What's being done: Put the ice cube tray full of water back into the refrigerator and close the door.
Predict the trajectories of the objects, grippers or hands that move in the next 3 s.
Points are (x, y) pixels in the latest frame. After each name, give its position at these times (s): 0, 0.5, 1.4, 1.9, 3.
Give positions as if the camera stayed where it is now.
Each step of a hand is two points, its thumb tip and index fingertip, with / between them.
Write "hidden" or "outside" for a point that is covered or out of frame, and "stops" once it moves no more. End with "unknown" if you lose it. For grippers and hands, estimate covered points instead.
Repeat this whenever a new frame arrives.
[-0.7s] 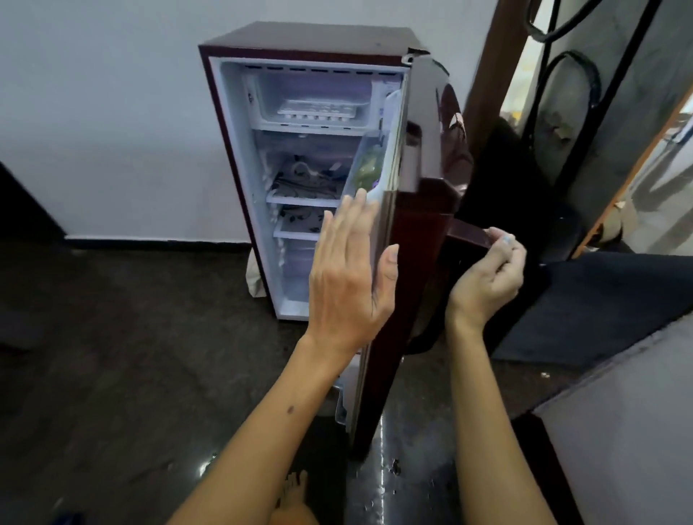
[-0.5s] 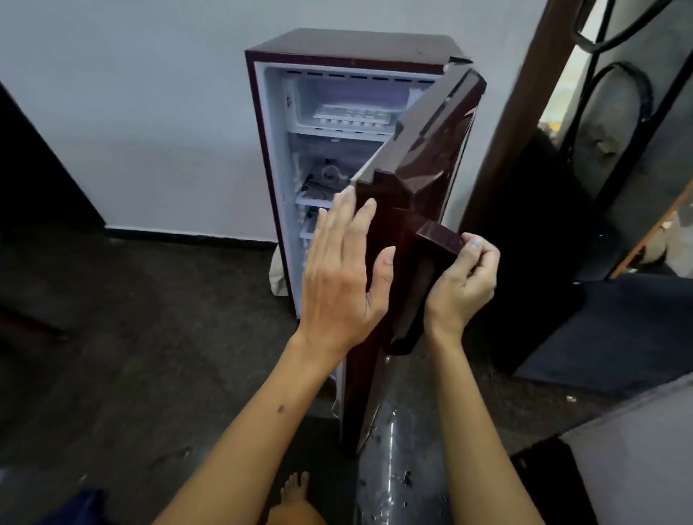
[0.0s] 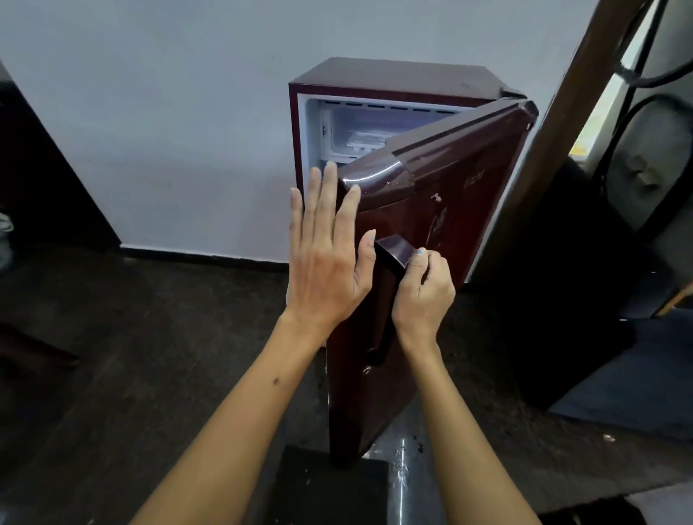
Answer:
maroon refrigerator door: (422, 244) (368, 215) (367, 182) (360, 175) (349, 169)
left hand: (365, 223)/(350, 183) (326, 164)/(323, 134) (297, 117)/(297, 96) (298, 105)/(303, 89) (303, 103)/(307, 87)
right hand: (426, 253)/(407, 270) (342, 208)/(332, 238) (284, 180)/(300, 187) (286, 166)/(304, 173) (284, 156)/(308, 168)

